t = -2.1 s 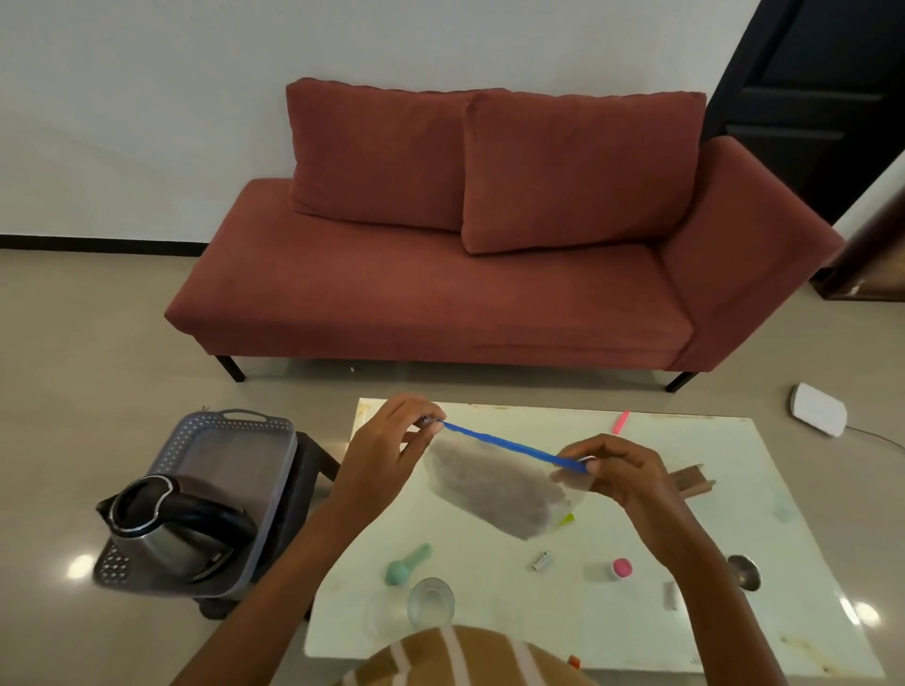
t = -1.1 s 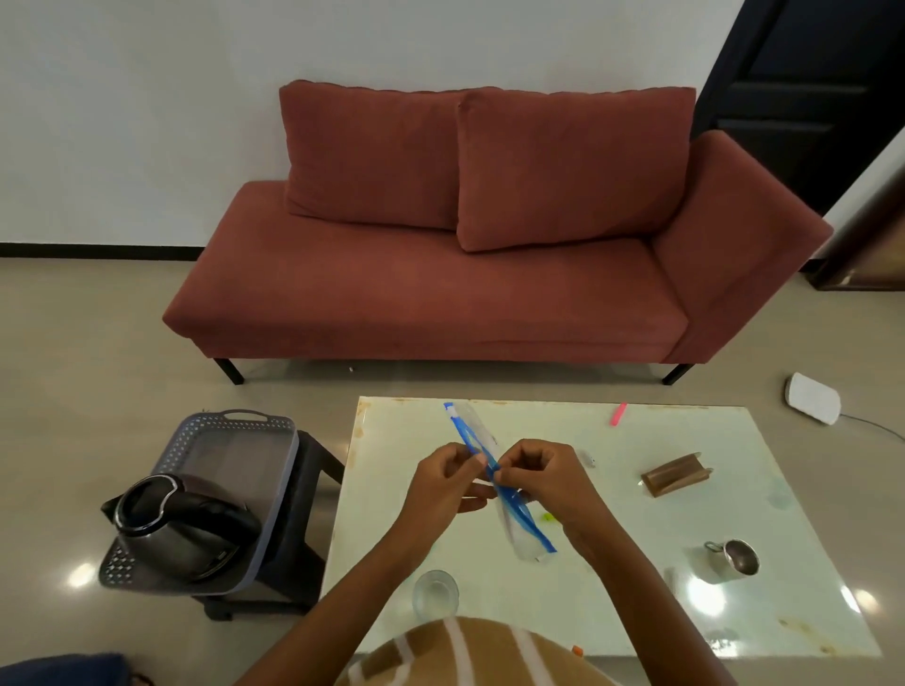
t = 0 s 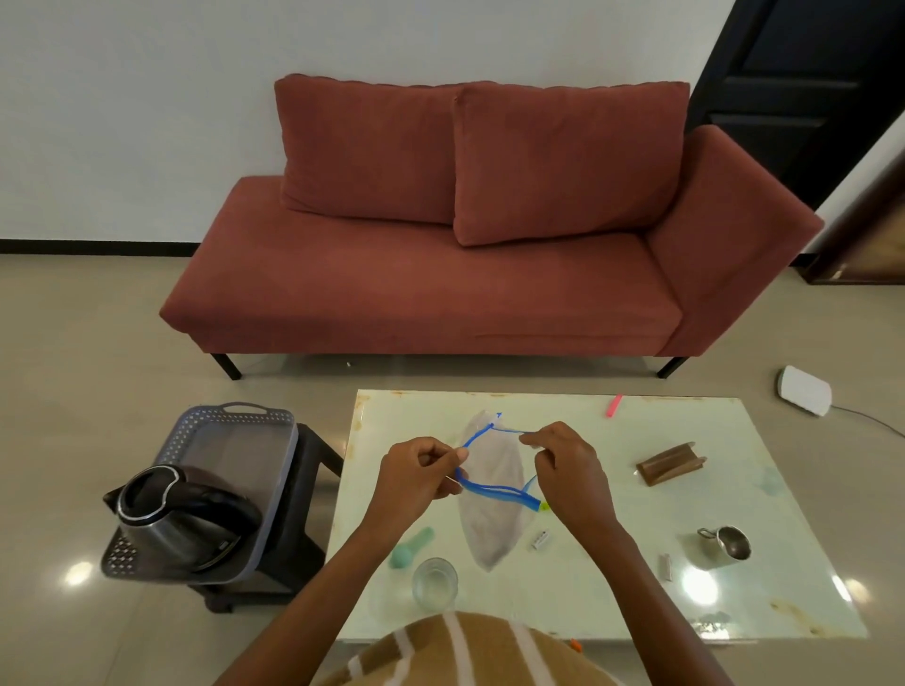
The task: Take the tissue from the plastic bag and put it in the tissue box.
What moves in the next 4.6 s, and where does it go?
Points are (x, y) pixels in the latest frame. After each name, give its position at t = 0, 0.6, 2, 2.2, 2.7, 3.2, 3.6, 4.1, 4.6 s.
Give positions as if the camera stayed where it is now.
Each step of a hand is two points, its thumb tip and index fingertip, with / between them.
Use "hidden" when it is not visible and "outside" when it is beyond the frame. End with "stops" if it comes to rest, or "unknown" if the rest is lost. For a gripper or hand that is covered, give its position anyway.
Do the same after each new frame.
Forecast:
clear zip bag with blue seal: (493, 492) (490, 482) (478, 491) (481, 491) (477, 484) (467, 502) (460, 500) (462, 508) (439, 499)
white tissue stack: (492, 502) (487, 486) (477, 496) (480, 494) (477, 479) (488, 466) (508, 443) (535, 428) (574, 400)
left hand: (465, 444)/(462, 461) (463, 453)/(473, 456) (459, 457)/(444, 454) (463, 459)/(448, 454) (429, 449)/(425, 427) (441, 480)/(443, 461) (431, 483)/(444, 457) (436, 487)/(446, 460) (405, 473)/(414, 455)
right hand: (544, 440)/(524, 434) (538, 445)/(531, 451) (490, 460)/(505, 465) (492, 466)/(504, 464) (505, 466)/(492, 464) (533, 435)/(529, 436) (559, 422)/(553, 424) (555, 420)/(560, 411) (596, 400)/(601, 389)

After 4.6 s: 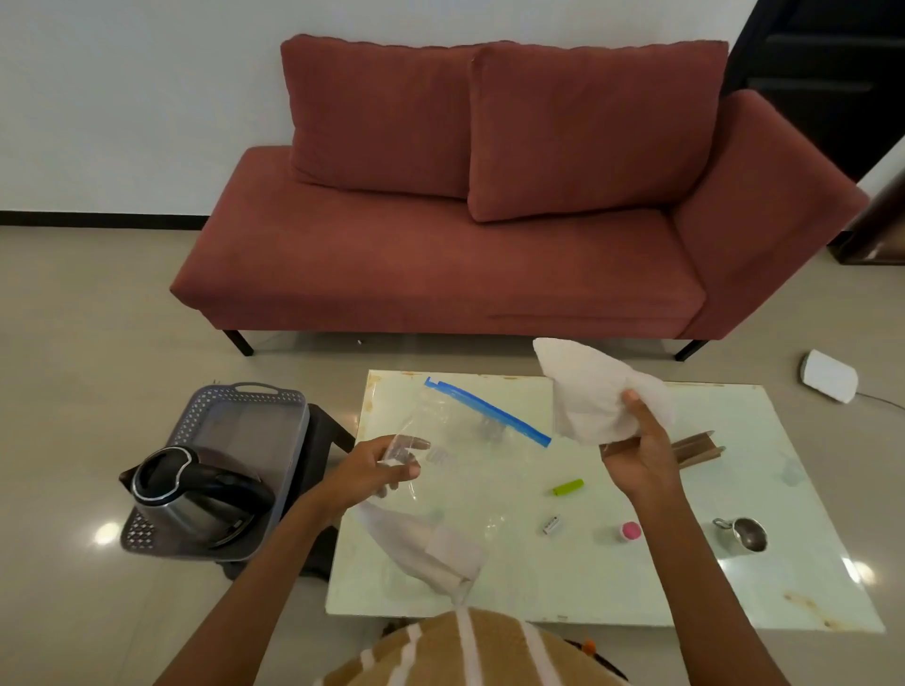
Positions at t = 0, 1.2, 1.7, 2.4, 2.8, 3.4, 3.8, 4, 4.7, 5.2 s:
clear zip bag with blue seal: (452, 488) (407, 465) stops
white tissue stack: (597, 392) (480, 441) (496, 452) (634, 537) (612, 516) (570, 486) (556, 468) (557, 480) (552, 470) (551, 478)
left hand: (419, 464)/(428, 445) (407, 473)/(403, 471) (459, 426)/(494, 446) (571, 470)/(575, 460) (541, 455)/(582, 460) (542, 438)/(567, 450) (494, 426)/(533, 430) (508, 422)/(547, 430) (499, 412)/(490, 414) (524, 431)/(534, 436)
right hand: (621, 393)/(625, 381) (502, 449)/(497, 440) (487, 477)/(485, 437) (584, 488)/(577, 495) (596, 461)/(591, 475) (540, 457)/(543, 470) (572, 428)/(568, 439) (519, 453)/(521, 451) (556, 439)/(543, 443) (532, 438)/(534, 426)

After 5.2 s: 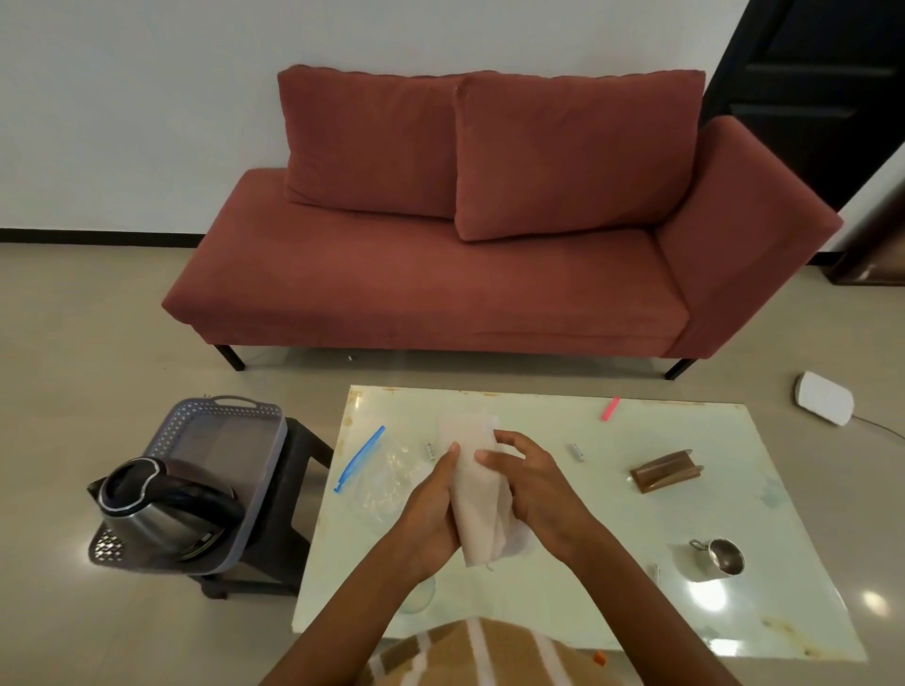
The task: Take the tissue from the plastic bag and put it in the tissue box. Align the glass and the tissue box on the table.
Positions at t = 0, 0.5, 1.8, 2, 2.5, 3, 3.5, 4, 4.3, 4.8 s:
white tissue stack: (481, 489) (479, 485) (681, 482) (670, 470) (658, 472) (672, 465) stops
clear drinking glass: (417, 594) (417, 594) (417, 594) (417, 594) (417, 594) (417, 594) (417, 594) (419, 580) (467, 526) (524, 436)
left hand: (465, 444)/(478, 449) (463, 459)/(473, 455) (645, 472)/(649, 466) (637, 477)/(641, 472) (633, 485)/(640, 478) (610, 491)/(617, 482) (445, 571)/(419, 545) (443, 589)/(415, 552) (486, 541)/(466, 499) (539, 453)/(524, 417)
right hand: (474, 451)/(478, 440) (485, 467)/(500, 428) (710, 474)/(721, 481) (697, 463)/(708, 468) (686, 455)/(696, 453) (664, 462)/(661, 464) (481, 557)/(476, 557) (477, 574)/(469, 574) (533, 530)/(528, 523) (656, 446)/(696, 480)

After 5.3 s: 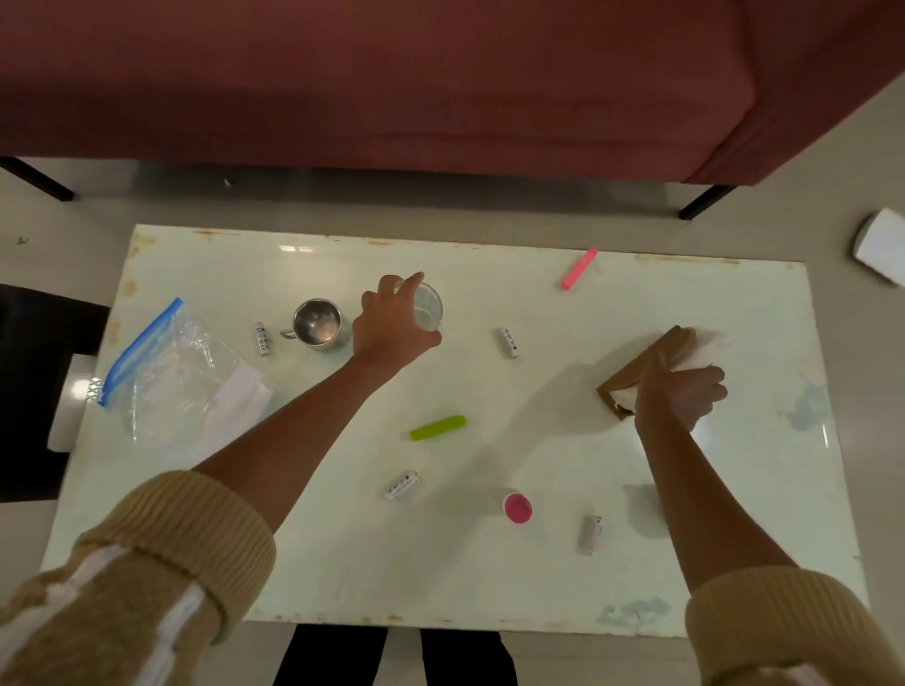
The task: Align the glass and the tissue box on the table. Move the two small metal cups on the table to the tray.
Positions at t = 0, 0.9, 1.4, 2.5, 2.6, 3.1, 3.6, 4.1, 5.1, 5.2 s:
white tissue stack: (674, 364) (488, 291) (511, 282) (511, 308) stops
brown wooden tissue holder: (645, 371) (475, 322) (496, 319) stops
small steel cup with handle: (317, 324) (317, 324) (317, 324) (317, 324) (317, 324) (326, 331) (466, 425) (497, 443) outside outside
small steel cup with handle: (709, 518) (709, 518) (709, 518) (709, 518) (709, 518) (709, 518) (709, 518) (692, 503) outside outside
left hand: (436, 336)/(418, 275) (430, 327)/(377, 282) (434, 313)/(387, 263) (350, 355)/(272, 316) (349, 354)/(275, 312) (345, 348)/(302, 322) (485, 452)/(449, 401) (522, 479)/(479, 406) outside outside
right hand: (673, 337)/(698, 372) (469, 316)/(501, 300) (490, 310)/(523, 295) (534, 405)/(546, 379) (540, 421)/(547, 396) (562, 458)/(563, 431) (682, 533)/(712, 492) (669, 512)/(703, 480) outside outside

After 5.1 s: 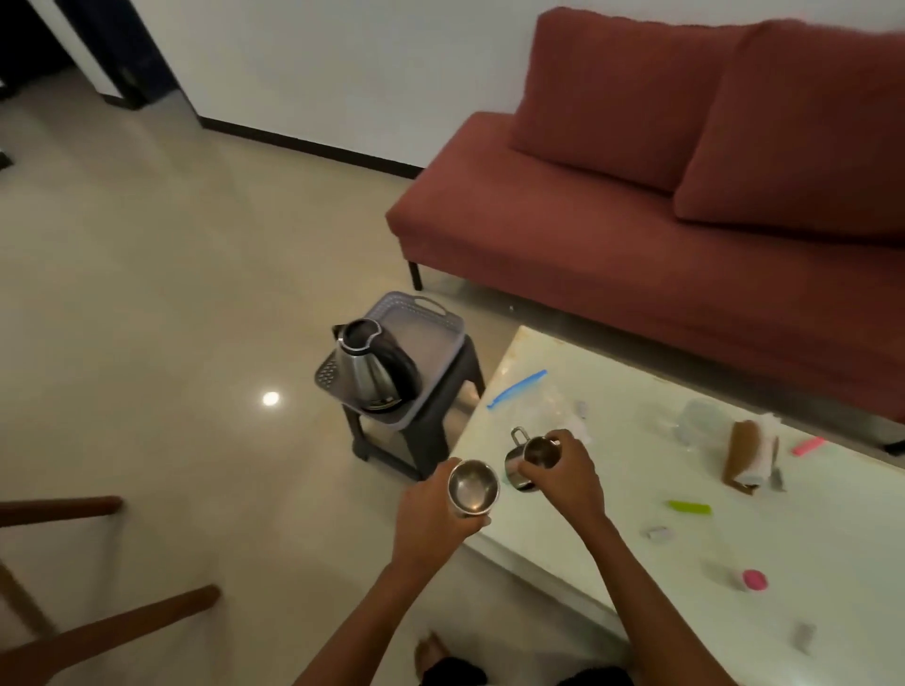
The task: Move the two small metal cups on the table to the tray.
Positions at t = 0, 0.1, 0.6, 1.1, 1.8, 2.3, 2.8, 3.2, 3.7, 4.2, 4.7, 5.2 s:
small steel cup with handle: (472, 488) (440, 477) (376, 371) (378, 278) (379, 287) (403, 309) (428, 350) stops
small steel cup with handle: (533, 460) (498, 443) (443, 356) (431, 315) (433, 314) (427, 295) (427, 295) (431, 303) (438, 316) (442, 323) (446, 330) (446, 330)
left hand: (496, 519)/(467, 463) (461, 506)/(437, 452) (383, 393)/(374, 343) (380, 293)/(382, 258) (378, 297)/(384, 266) (391, 309)/(405, 281) (390, 305)/(399, 299) (387, 305)/(396, 302) (382, 308)/(393, 305) (389, 309)/(399, 307) (393, 303)/(403, 302) (379, 318)/(391, 318)
right hand: (511, 465)/(539, 443) (477, 447)/(506, 425) (424, 364)/(452, 347) (421, 325)/(440, 312) (426, 319)/(440, 315) (410, 314)/(408, 311) (436, 352)/(437, 353) (438, 340)/(444, 335) (438, 340)/(449, 343) (445, 346)/(449, 341) (430, 324)/(436, 318) (400, 318)/(397, 316)

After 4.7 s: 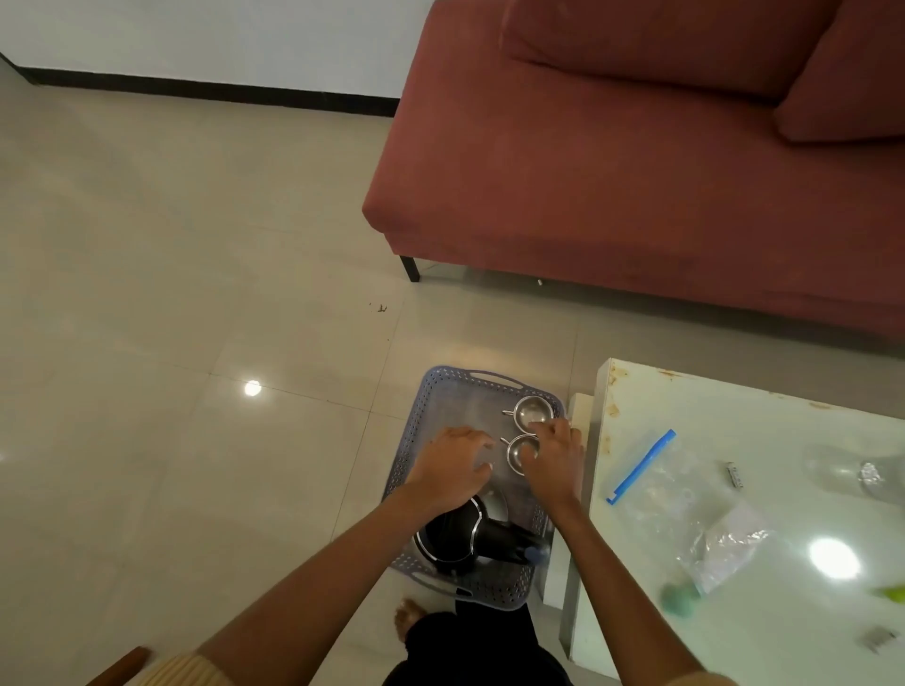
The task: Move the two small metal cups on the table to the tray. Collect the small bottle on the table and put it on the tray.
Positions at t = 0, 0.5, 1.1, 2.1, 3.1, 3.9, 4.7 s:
small white labelled bottle: (878, 638) (878, 638) (878, 638) (878, 638) (880, 630) outside outside
left hand: (489, 457)/(494, 436) (509, 551)/(519, 528) outside outside (833, 630)/(842, 626) outside outside
right hand: (531, 443)/(532, 422) (533, 518)/(522, 509) outside outside (880, 636)/(890, 629) outside outside

